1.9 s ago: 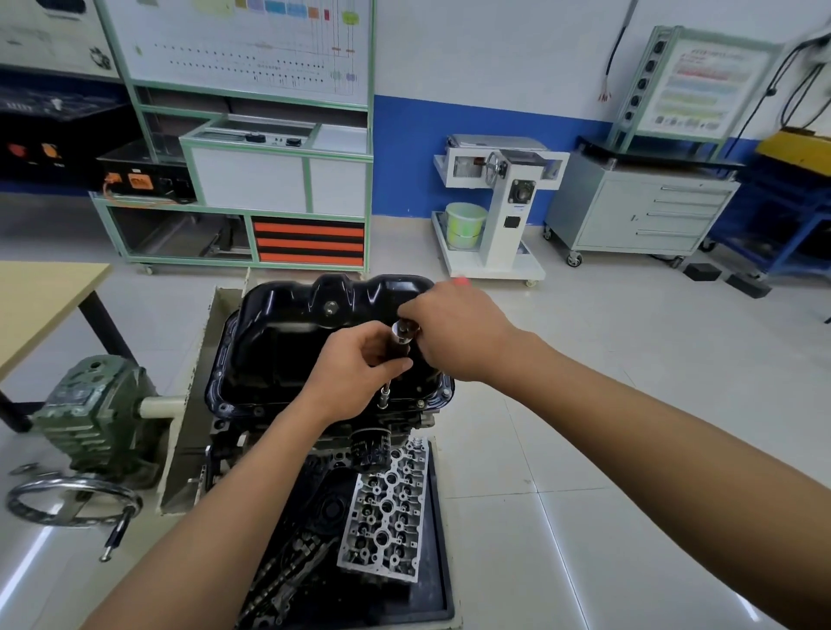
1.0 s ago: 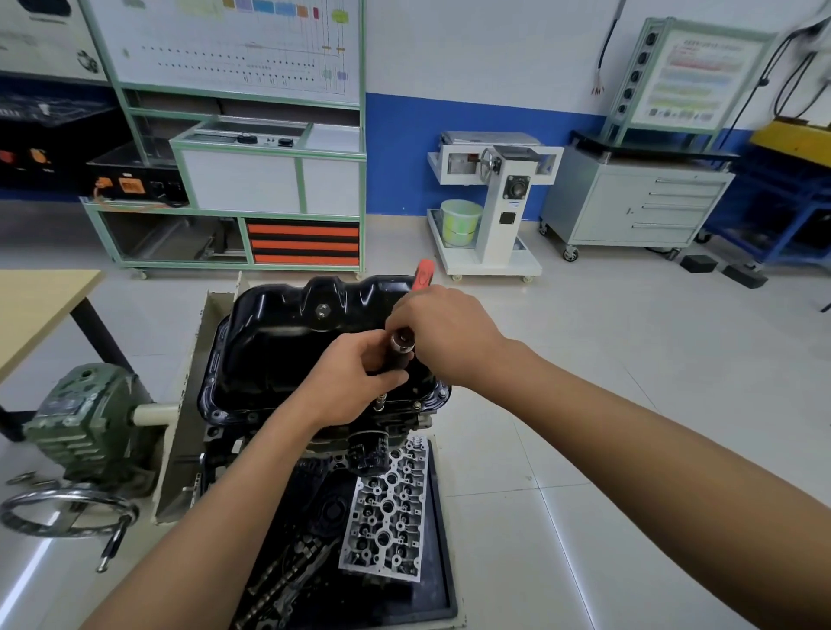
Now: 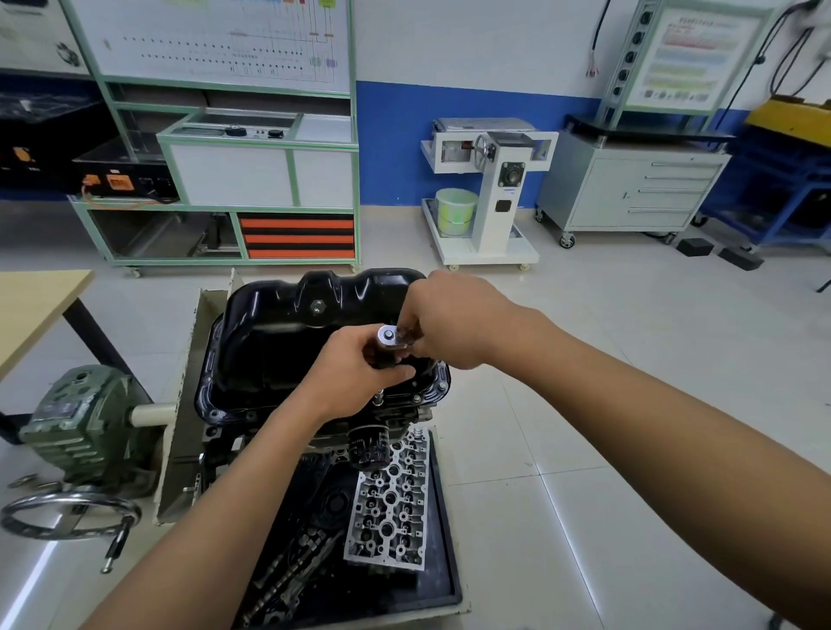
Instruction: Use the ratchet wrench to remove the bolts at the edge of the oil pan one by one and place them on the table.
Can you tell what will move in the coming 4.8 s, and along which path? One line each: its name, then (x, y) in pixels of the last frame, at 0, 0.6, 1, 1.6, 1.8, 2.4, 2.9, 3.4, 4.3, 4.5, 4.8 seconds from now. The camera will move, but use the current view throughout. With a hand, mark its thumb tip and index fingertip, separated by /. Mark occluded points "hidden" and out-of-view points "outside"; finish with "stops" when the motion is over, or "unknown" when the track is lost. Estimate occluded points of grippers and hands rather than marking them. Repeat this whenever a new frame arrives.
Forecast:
red-handled ratchet wrench with socket extension: (392, 339) (400, 329) (390, 342) (398, 330) (394, 324) (388, 322) (387, 324) (391, 334) (400, 332) (401, 371) (394, 335)
left hand: (411, 371)/(413, 352) (396, 363)/(403, 340) (399, 358)/(371, 351) (395, 366)/(411, 345) (393, 358)/(400, 339) (400, 359)/(383, 337) (398, 364)/(394, 344) (402, 347)/(378, 346) (412, 360)/(395, 349) (392, 356)/(375, 352) (403, 367)/(409, 346)
right hand: (410, 336)/(407, 333) (422, 323)/(412, 319) (372, 350)/(413, 347) (416, 329)/(396, 325) (414, 322)/(424, 317) (407, 322)/(399, 316) (405, 319)/(390, 314) (376, 350)/(416, 353) (397, 348)/(431, 341) (374, 350)/(416, 370) (421, 329)/(417, 327)

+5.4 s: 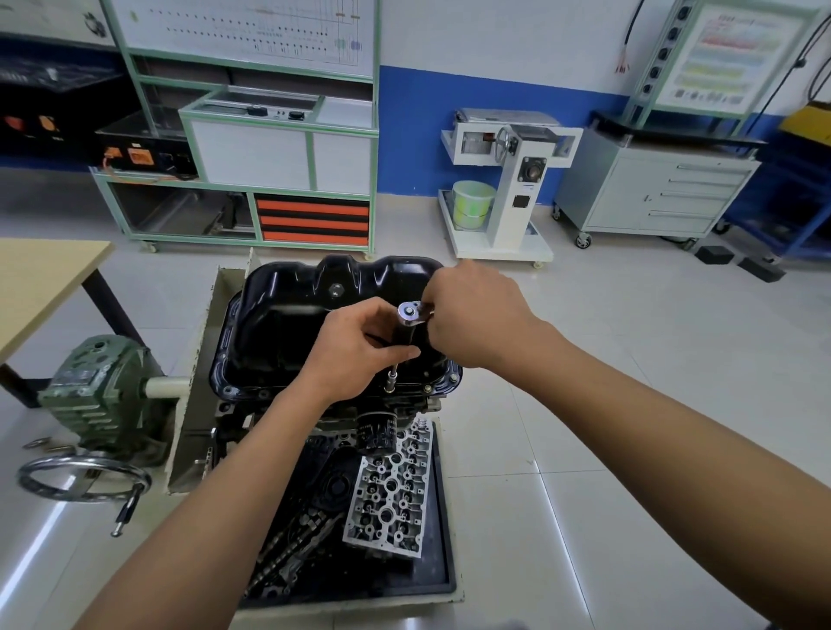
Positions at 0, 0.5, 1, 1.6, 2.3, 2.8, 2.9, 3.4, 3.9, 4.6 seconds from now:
red-handled ratchet wrench with socket extension: (412, 314) (408, 324) (403, 318) (410, 314) (404, 314) (423, 351) (418, 327) (405, 326) (411, 360) (423, 335)
left hand: (417, 355)/(407, 328) (419, 348)/(402, 326) (407, 356)/(415, 339) (417, 345)/(413, 331) (408, 351)/(411, 339) (418, 343)/(397, 340) (425, 344)/(408, 338) (412, 360)/(412, 347) (409, 345)/(411, 347) (394, 393)/(377, 378)
right hand: (442, 315)/(443, 314) (404, 343)/(440, 336) (414, 316)/(399, 310) (397, 331)/(439, 326) (417, 310)/(413, 307) (395, 337)/(418, 353) (401, 336)/(436, 339) (423, 321)/(385, 328) (386, 336)/(435, 339) (439, 337)/(413, 329)

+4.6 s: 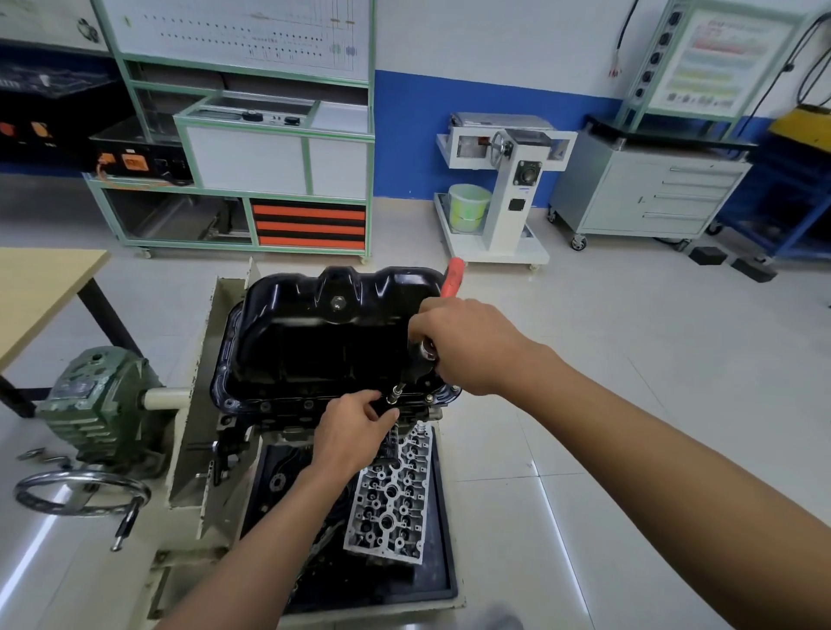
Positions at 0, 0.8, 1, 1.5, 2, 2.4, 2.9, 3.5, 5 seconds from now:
red-handled ratchet wrench with socket extension: (426, 348) (383, 266) (237, 226) outside outside outside (351, 269) (452, 325) (468, 337)
small metal bolt: hidden (304, 363) (157, 372) outside outside hidden hidden hidden hidden
left hand: (397, 404)/(379, 388) (320, 364)/(321, 346) (169, 372)/(162, 362) outside outside outside (348, 318)/(359, 295) (450, 360)/(436, 346) (466, 359)/(461, 366)
right hand: (442, 350)/(416, 342) (381, 287)/(376, 261) (236, 256)/(230, 228) outside outside outside (326, 291)/(344, 276) (435, 341)/(442, 332) (508, 356)/(504, 366)

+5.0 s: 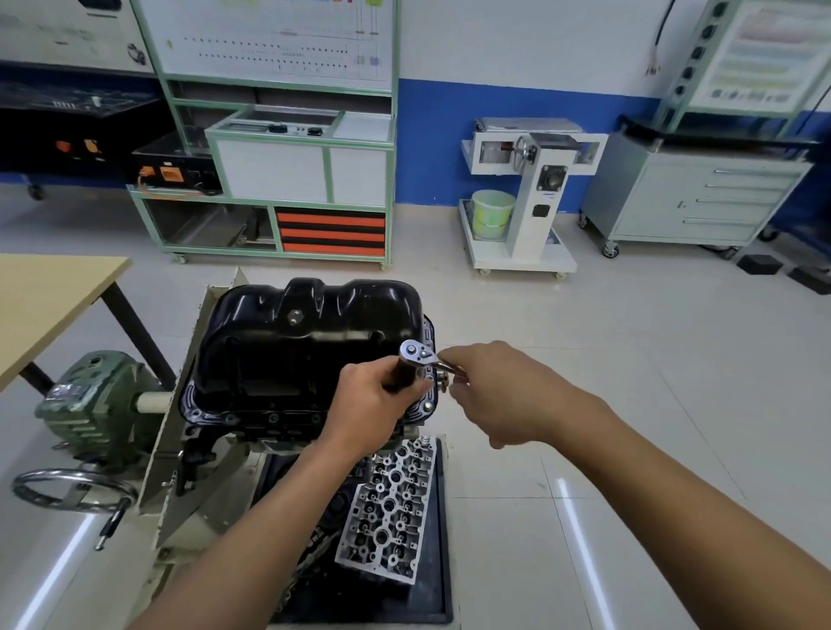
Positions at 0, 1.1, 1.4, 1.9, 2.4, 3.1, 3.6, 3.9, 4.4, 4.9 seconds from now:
red-handled ratchet wrench with socket extension: (423, 357) (433, 360) (433, 348) (408, 341) (433, 377) (419, 348) (444, 347) (434, 379) (429, 342) (449, 344)
left hand: (427, 380)/(419, 387) (422, 362)/(421, 357) (439, 377)/(438, 381) (443, 370)/(398, 387) (436, 343)/(413, 375) (459, 385)/(422, 400) (425, 323)/(422, 376) (423, 325)/(413, 369) (446, 355)/(425, 403) (448, 349)/(424, 395)
right hand: (460, 380)/(452, 392) (453, 396)/(475, 404) (480, 331)/(456, 340) (433, 338)/(383, 302) (441, 419)/(478, 424) (441, 321)/(393, 315) (469, 354)/(489, 368) (428, 412)/(472, 428) (447, 316)/(409, 317) (466, 338)/(467, 341)

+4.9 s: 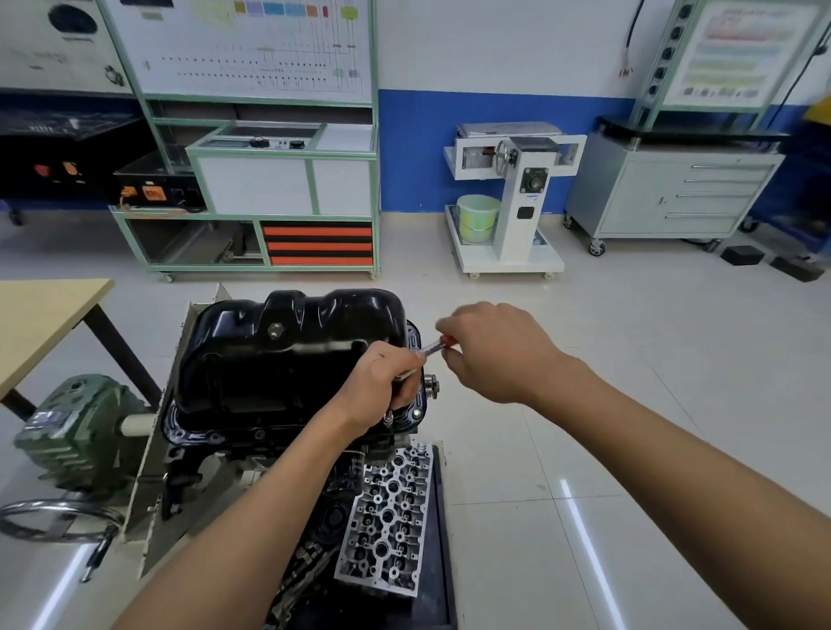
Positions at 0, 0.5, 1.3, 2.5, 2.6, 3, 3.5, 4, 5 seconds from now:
red-handled ratchet wrench with socket extension: (428, 349) (418, 371) (414, 349) (413, 342) (416, 346) (417, 393) (407, 345) (432, 385) (413, 347)
left hand: (427, 354)/(405, 402) (406, 334)/(392, 383) (403, 327)/(396, 390) (420, 338)/(400, 403) (403, 323)/(400, 395) (397, 320)/(403, 375) (436, 343)/(413, 400) (415, 319)/(410, 386) (400, 316)/(394, 377)
right hand: (446, 343)/(448, 345) (434, 394)/(466, 404) (449, 339)/(445, 343) (430, 329)/(406, 325) (446, 336)/(437, 342) (405, 423)/(460, 429) (418, 326)/(380, 323) (428, 399)/(471, 409) (431, 346)/(434, 352)

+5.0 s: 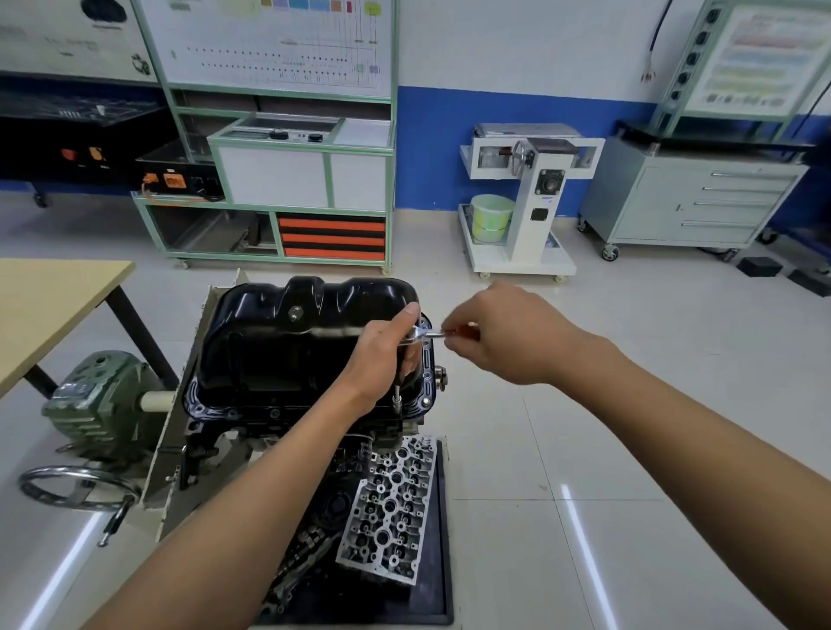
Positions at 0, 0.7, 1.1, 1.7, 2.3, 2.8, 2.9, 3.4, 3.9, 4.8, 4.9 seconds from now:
red-handled ratchet wrench with socket extension: (428, 334) (424, 360) (417, 327) (432, 365) (417, 337) (419, 375) (422, 367) (422, 342) (421, 363) (431, 355) (425, 375)
left hand: (418, 303)/(410, 362) (445, 338)/(425, 391) (417, 297)/(410, 368) (426, 305)/(422, 355) (431, 310)/(420, 365) (416, 307)/(418, 358) (416, 306)/(420, 357) (443, 316)/(419, 375) (421, 305)/(420, 351) (411, 303)/(417, 362) (415, 308)/(413, 359)
right hand: (447, 334)/(448, 339) (447, 329)/(437, 334) (438, 322)/(419, 306) (424, 378)/(455, 389) (448, 317)/(419, 307) (399, 384)/(454, 401) (407, 381)/(454, 393) (435, 318)/(413, 319) (405, 366)/(446, 392) (429, 365)/(462, 378) (410, 385)/(460, 400)

